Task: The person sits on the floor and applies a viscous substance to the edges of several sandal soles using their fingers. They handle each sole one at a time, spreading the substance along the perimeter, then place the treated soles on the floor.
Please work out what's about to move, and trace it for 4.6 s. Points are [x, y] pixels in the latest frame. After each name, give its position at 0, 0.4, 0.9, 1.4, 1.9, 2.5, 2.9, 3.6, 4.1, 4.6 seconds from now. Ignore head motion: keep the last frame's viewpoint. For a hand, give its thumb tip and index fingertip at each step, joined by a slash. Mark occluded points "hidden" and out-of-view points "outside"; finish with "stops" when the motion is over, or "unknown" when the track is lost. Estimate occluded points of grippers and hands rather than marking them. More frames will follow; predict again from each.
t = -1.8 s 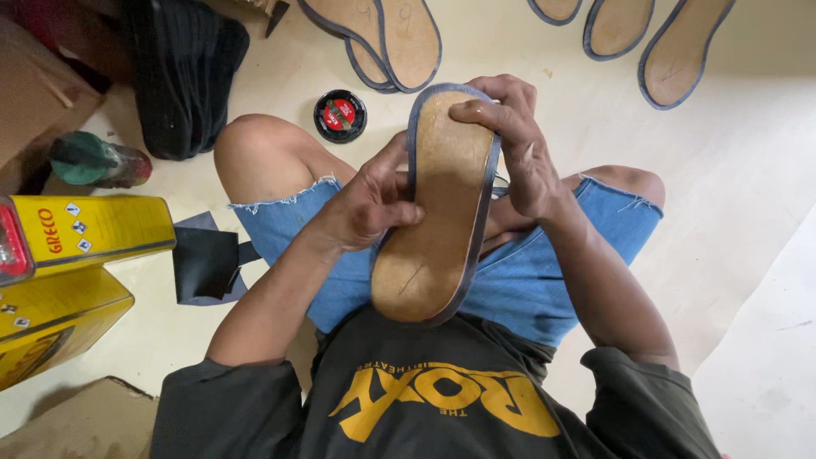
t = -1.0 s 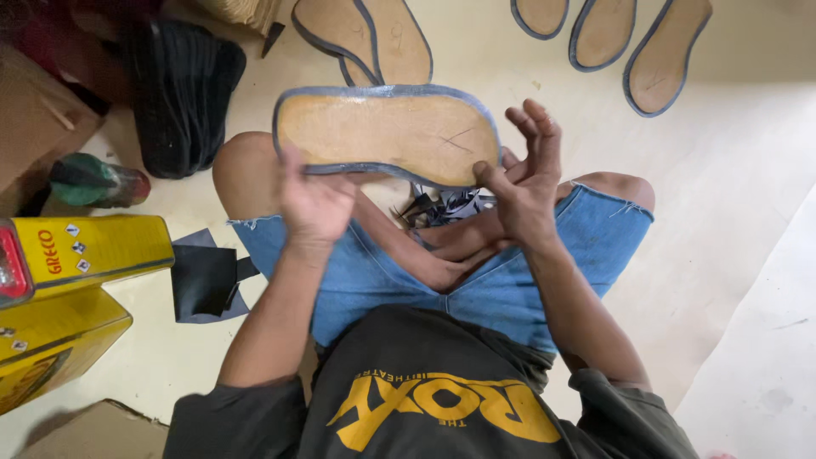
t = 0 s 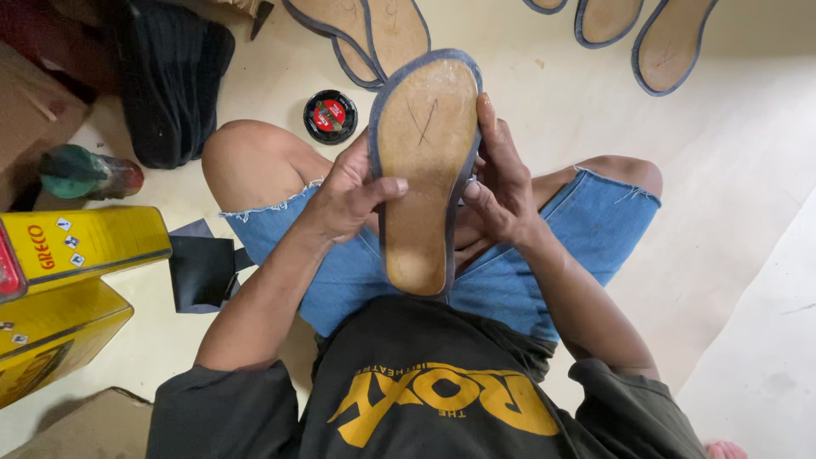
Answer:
tan sandal sole with gray edging and an X-like mark: [422, 172] [401, 127] [378, 114] [391, 125] [417, 203] [406, 145] [415, 168] [384, 143] [390, 78] [591, 48]
left hand: [413, 180]/[412, 137] [390, 140]/[382, 101] [367, 117]/[350, 91] [380, 127]/[358, 97] [405, 202]/[413, 145] [403, 154]/[395, 90] [406, 169]/[427, 112] [375, 135]/[366, 99] [387, 97]/[351, 61] [327, 61]/[316, 58]
right hand: [473, 186]/[485, 108] [462, 217]/[445, 149] [442, 222]/[464, 156] [457, 182]/[440, 164] [478, 116]/[459, 80] [428, 130]/[416, 91] [455, 198]/[428, 159] [439, 174]/[399, 132] [454, 171]/[495, 98] [592, 121]/[673, 83]

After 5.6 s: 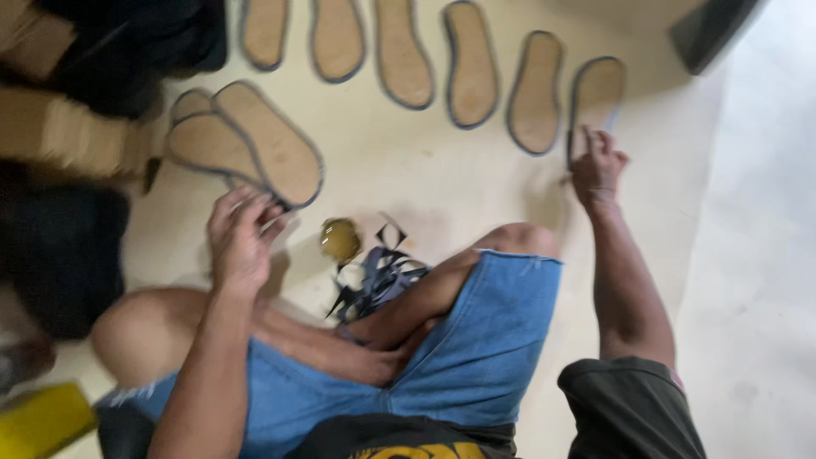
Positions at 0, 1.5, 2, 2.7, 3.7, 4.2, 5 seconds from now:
tan sandal sole with gray edging and an X-like mark: [594, 112] [558, 158] stops
tan sandal sole with gray edging marked 9: [270, 143] [208, 154] [59, 386] [100, 359] [264, 322] [225, 325] [251, 281]
left hand: [263, 197]/[249, 190] [229, 181]/[214, 160] [74, 412]/[61, 364] [138, 388]/[97, 347] [300, 381]/[272, 309] [277, 388]/[241, 309] [260, 282]/[224, 266]
right hand: [581, 154]/[584, 122] [470, 199]/[476, 172] [338, 294]/[336, 246] [334, 268]/[333, 236] [276, 316]/[237, 274] [290, 357]/[255, 316] [312, 385]/[323, 317]

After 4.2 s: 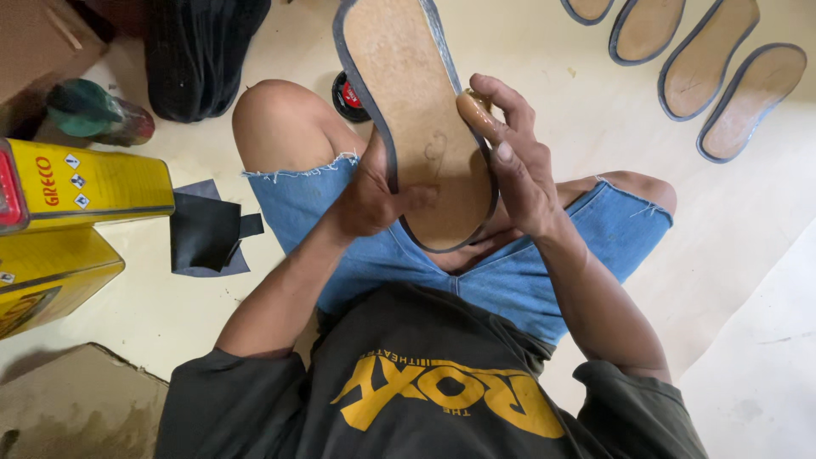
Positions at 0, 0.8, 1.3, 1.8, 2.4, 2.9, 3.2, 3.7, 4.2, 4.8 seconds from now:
tan sandal sole with gray edging marked 9: [418, 112] [423, 97] [472, 127] [481, 174] [453, 162] [427, 144] [432, 136] [416, 99] [386, 67] [424, 160]
left hand: [439, 193]/[423, 110] [430, 102]/[396, 75] [472, 174]/[473, 103] [465, 233]/[483, 153] [437, 194]/[458, 133] [416, 169]/[430, 110] [433, 148]/[434, 92] [417, 101]/[407, 61] [397, 75]/[352, 44] [412, 183]/[424, 130]
right hand: [503, 148]/[468, 105] [463, 207]/[498, 148] [590, 144]/[510, 99] [617, 64]/[516, 32] [508, 126]/[487, 80] [481, 161]/[462, 144] [480, 155]/[464, 124] [489, 147]/[474, 122] [471, 159]/[453, 142] [502, 108]/outside

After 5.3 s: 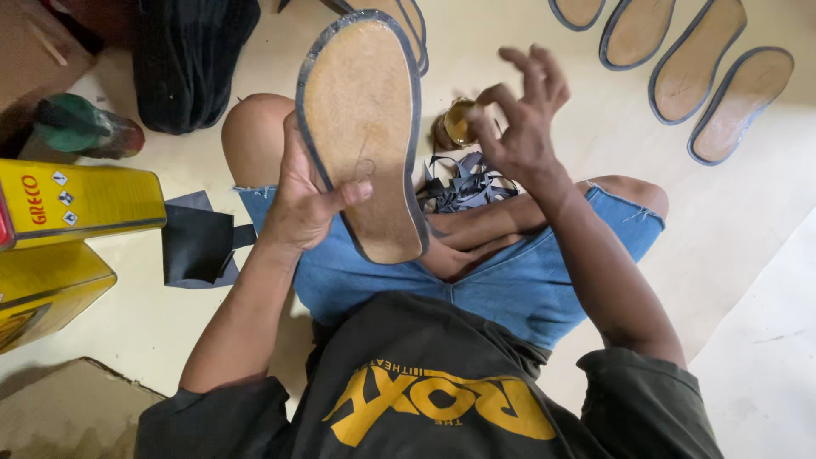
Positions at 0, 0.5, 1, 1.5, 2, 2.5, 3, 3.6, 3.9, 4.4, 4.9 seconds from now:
tan sandal sole with gray edging marked 9: [367, 138] [422, 149] [441, 162] [417, 122] [409, 104] [421, 110] [451, 142] [457, 191] [436, 143] [390, 88] [373, 87]
left hand: [367, 187]/[323, 107] [413, 187]/[373, 94] [437, 206]/[404, 115] [426, 157]/[363, 75] [401, 110]/[361, 86] [409, 106]/[378, 96] [456, 174]/[415, 95] [445, 219]/[439, 130] [430, 170]/[408, 91] [410, 142]/[368, 86] [394, 148]/[356, 99]
right hand: [468, 109]/[481, 107] [497, 127]/[497, 156] [539, 91]/[501, 67] [483, 181]/[464, 132] [502, 209]/[503, 152] [546, 213]/[520, 147] [552, 165]/[510, 85] [588, 124]/[503, 74] [504, 197]/[461, 150] [488, 156]/[482, 111] [480, 125]/[488, 88]

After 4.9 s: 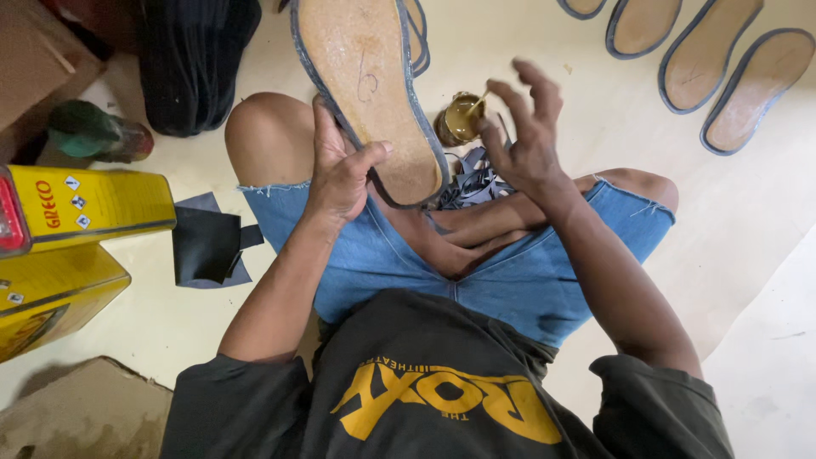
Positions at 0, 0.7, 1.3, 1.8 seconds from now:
tan sandal sole with gray edging marked 9: [370, 83] [451, 113] [426, 103] [424, 98]
left hand: [393, 144]/[353, 95] [443, 191]/[429, 116] [421, 153]/[405, 85] [423, 141]/[406, 74]
right hand: [480, 119]/[488, 81] [547, 41]/[512, 10] [503, 178]/[454, 133] [444, 173]/[439, 123]

